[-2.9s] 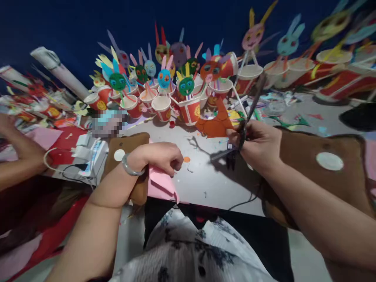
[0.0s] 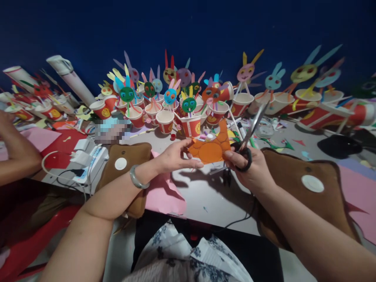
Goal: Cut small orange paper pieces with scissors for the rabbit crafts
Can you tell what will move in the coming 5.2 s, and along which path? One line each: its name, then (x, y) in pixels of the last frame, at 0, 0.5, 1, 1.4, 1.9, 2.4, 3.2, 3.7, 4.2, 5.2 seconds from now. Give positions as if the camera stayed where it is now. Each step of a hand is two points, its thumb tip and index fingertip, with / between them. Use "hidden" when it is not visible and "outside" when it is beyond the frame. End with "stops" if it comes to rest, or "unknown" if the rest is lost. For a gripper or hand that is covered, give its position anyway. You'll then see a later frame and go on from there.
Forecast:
black-handled scissors: (246, 143) (242, 145) (218, 155) (216, 156) (218, 156) (226, 149) (226, 150) (226, 149) (232, 150) (241, 146)
orange paper sheet with drawn outlines: (211, 148) (210, 157) (187, 132) (192, 137) (192, 138) (187, 137) (184, 136) (190, 135) (196, 140) (209, 147)
left hand: (203, 163)/(200, 144) (199, 160)/(193, 162) (190, 141)/(189, 137) (193, 146)/(193, 148) (195, 146)/(194, 154) (190, 147)/(189, 159) (191, 146)/(189, 157) (195, 144)/(193, 157) (198, 147)/(199, 159) (201, 151)/(198, 165)
right hand: (223, 152)/(227, 155) (221, 156)/(223, 159) (208, 169)/(212, 167) (208, 171)/(210, 171) (210, 167)/(212, 169) (214, 158)/(217, 166) (214, 158)/(218, 166) (212, 160)/(218, 166) (211, 165)/(215, 160) (216, 157)/(224, 154)

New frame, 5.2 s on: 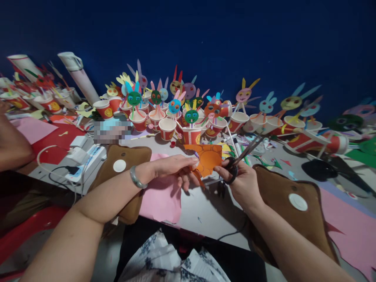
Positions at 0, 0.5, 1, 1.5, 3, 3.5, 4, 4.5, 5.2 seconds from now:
black-handled scissors: (237, 161) (244, 160) (247, 160) stops
orange paper sheet with drawn outlines: (207, 157) (213, 154) (216, 152) stops
small orange paper strip: (197, 175) (195, 167) (194, 167) (194, 163) (198, 166) stops
left hand: (201, 161)/(196, 174) (198, 165)/(192, 168) (194, 162)/(190, 164) (194, 162)/(195, 164) unknown
right hand: (213, 168)/(221, 166) (219, 164)/(226, 162) (220, 163)/(228, 162) (224, 161)/(232, 161) (224, 161)/(231, 161) stops

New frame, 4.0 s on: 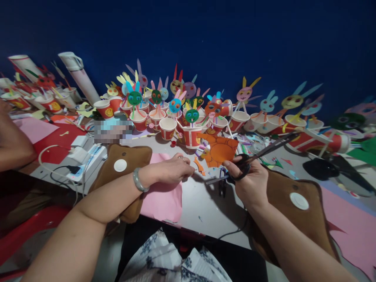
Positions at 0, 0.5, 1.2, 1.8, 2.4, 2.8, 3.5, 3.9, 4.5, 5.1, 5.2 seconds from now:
black-handled scissors: (251, 159) (251, 159) (251, 159) (250, 159) (250, 159) (250, 159) (250, 159) (250, 159) (240, 162) (229, 165) (225, 166)
orange paper sheet with drawn outlines: (220, 150) (220, 150) (220, 150) (220, 151) (220, 151) (220, 150) (219, 151) (220, 150) (210, 151) (199, 153) (197, 149)

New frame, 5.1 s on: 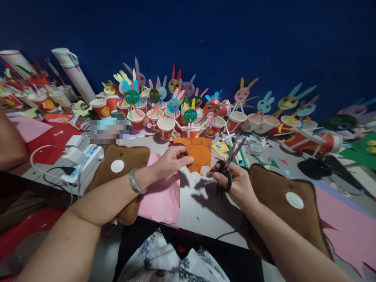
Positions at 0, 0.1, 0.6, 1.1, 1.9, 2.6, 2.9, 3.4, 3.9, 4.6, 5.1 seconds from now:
black-handled scissors: (227, 165) (223, 166) (214, 169) stops
left hand: (195, 159)/(191, 161) (193, 155)/(189, 157) (191, 155)/(184, 159) (193, 160)/(186, 164) (192, 160)/(186, 164) (192, 160)/(186, 165) (192, 160)/(185, 166) (190, 159)/(183, 165) (190, 159)/(181, 163) (188, 158)/(180, 160) (187, 157)/(180, 158)
right hand: (210, 172)/(213, 173) (211, 175)/(211, 173) (204, 182)/(209, 183) (205, 183)/(210, 184) (207, 183)/(210, 185) (208, 184)/(212, 187) stops

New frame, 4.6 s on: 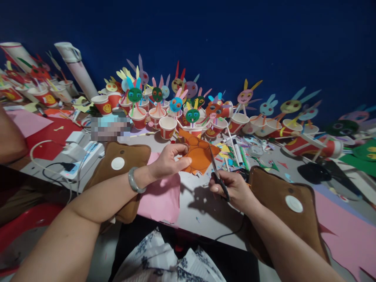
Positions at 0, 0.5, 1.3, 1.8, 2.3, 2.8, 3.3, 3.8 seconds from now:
left hand: (190, 159)/(182, 160) (189, 157)/(182, 158) (189, 155)/(182, 157) (189, 155)/(182, 157) (188, 155)/(182, 157) (193, 155)/(186, 157) (197, 158)/(189, 161) (197, 159)/(189, 161)

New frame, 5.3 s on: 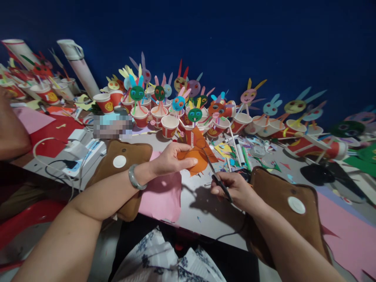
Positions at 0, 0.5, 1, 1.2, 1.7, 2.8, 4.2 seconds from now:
left hand: (198, 161)/(184, 162) (198, 160)/(192, 162) (198, 158)/(195, 155) (199, 159)/(196, 156) (200, 161)/(198, 159) (199, 160)/(200, 155) (199, 163)/(199, 158)

